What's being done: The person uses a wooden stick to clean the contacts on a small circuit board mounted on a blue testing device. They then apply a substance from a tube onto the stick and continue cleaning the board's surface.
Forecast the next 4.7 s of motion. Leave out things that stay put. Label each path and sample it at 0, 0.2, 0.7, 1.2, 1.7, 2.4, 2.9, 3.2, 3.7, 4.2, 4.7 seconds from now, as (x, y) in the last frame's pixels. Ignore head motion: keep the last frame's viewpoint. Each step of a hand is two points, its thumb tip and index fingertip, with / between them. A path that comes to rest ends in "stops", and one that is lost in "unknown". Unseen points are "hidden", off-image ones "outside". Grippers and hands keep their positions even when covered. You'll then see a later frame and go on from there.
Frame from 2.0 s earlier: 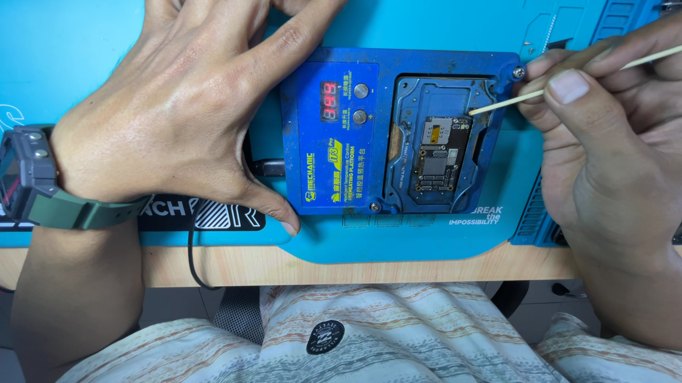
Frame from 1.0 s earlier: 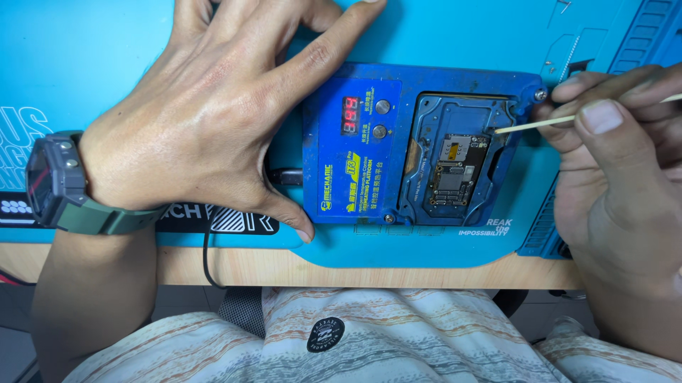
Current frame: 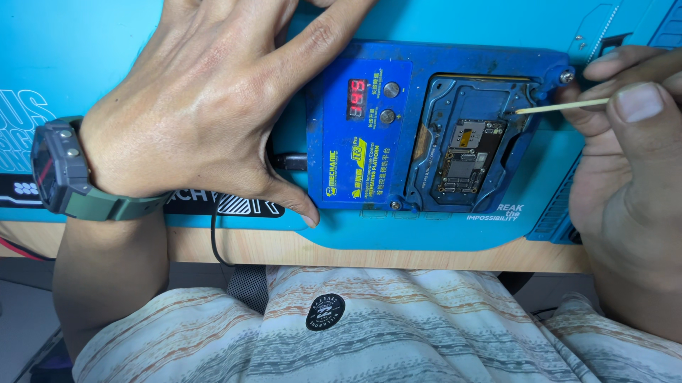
thin wooden stick: (607, 102) (607, 104) (618, 110) (597, 287) (466, 294) (470, 290) stops
right hand: (621, 94)/(604, 95) (619, 98)/(612, 93) (639, 99)/(613, 94) (572, 286)/(627, 300) (432, 266)/(445, 282) (439, 255)/(449, 262) stops

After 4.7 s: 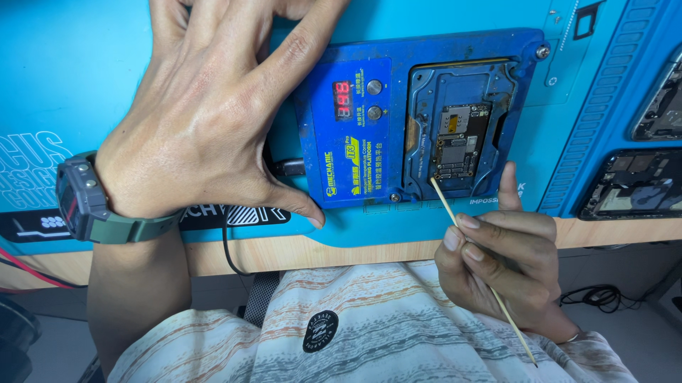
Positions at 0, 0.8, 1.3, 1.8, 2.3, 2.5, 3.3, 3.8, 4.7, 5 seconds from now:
thin wooden stick: (484, 272) (483, 272) (483, 273) (484, 274) (524, 269) (509, 266) (491, 258) (498, 260) (554, 245) (553, 244)
left hand: (341, 249)/outside (338, 247)/outside (337, 249)/outside (336, 254)/outside (334, 265)/outside (335, 260)/outside (339, 253)/outside (341, 258)/outside (331, 264)/outside (331, 264)/outside
right hand: (450, 240)/(460, 247) (451, 238)/(459, 245) (449, 242)/(460, 248) (453, 240)/(467, 249) (484, 232)/(504, 253) (472, 221)/(485, 241) (458, 215)/(473, 235) (463, 218)/(477, 237) (498, 195)/(520, 207) (498, 193)/(518, 205)

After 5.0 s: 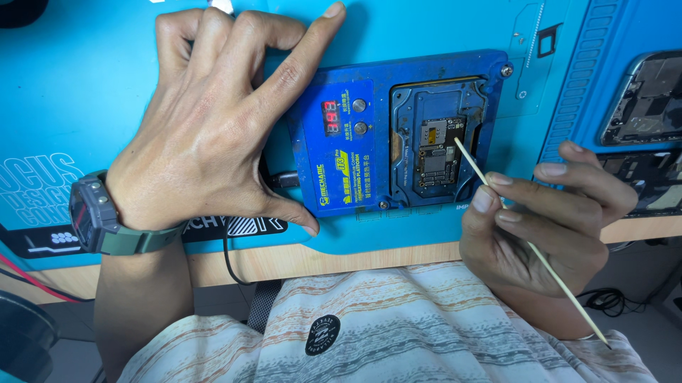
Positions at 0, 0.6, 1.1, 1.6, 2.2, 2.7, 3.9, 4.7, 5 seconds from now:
thin wooden stick: (531, 243) (529, 245) (525, 246) (490, 257) (488, 253) (488, 251) (490, 250) (628, 113) (605, 135)
left hand: (327, 267)/(330, 11) (328, 266)/(330, 13) (326, 267)/(332, 13) (336, 263)/(331, 11) (336, 263)/(332, 13) (336, 263)/(331, 11) (333, 260)/(334, 14) (338, 263)/(340, 23) (337, 260)/(338, 23)
right hand: (480, 198)/(497, 208) (477, 201)/(496, 211) (477, 202)/(496, 216) (445, 216)/(457, 237) (443, 211)/(456, 231) (443, 213)/(458, 231) (442, 211)/(458, 229) (621, 119)/(612, 106) (583, 133)/(617, 130)

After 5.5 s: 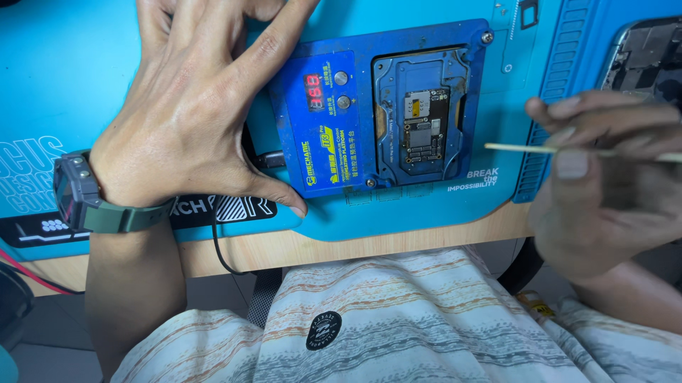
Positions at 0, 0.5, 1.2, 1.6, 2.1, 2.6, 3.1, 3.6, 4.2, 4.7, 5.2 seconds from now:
thin wooden stick: (607, 153) (527, 14) outside outside (557, 2) stops
right hand: (567, 147)/(575, 147) (511, 2)/(508, 6) (505, 23)/outside (510, 36)/outside (501, 43)/outside (504, 49)/(526, 2) (501, 46)/(526, 5) (502, 47)/(525, 6) (504, 48)/(524, 5) (503, 48)/(524, 9) (504, 42)/(529, 4)

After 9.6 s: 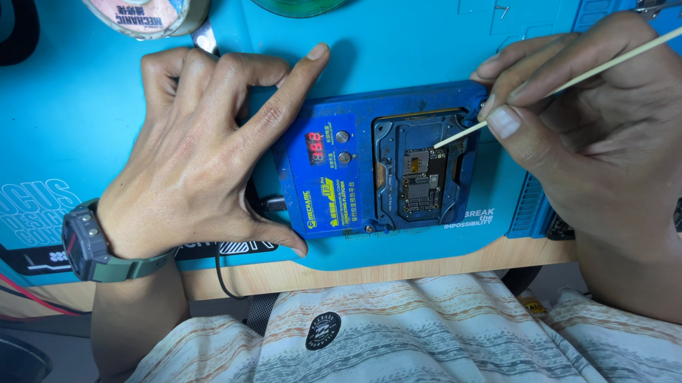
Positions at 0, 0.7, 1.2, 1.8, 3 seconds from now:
left hand: (318, 281)/(315, 54) (318, 281)/(313, 53) (318, 280)/(315, 52) (317, 282)/(314, 54) (308, 300)/(271, 75)

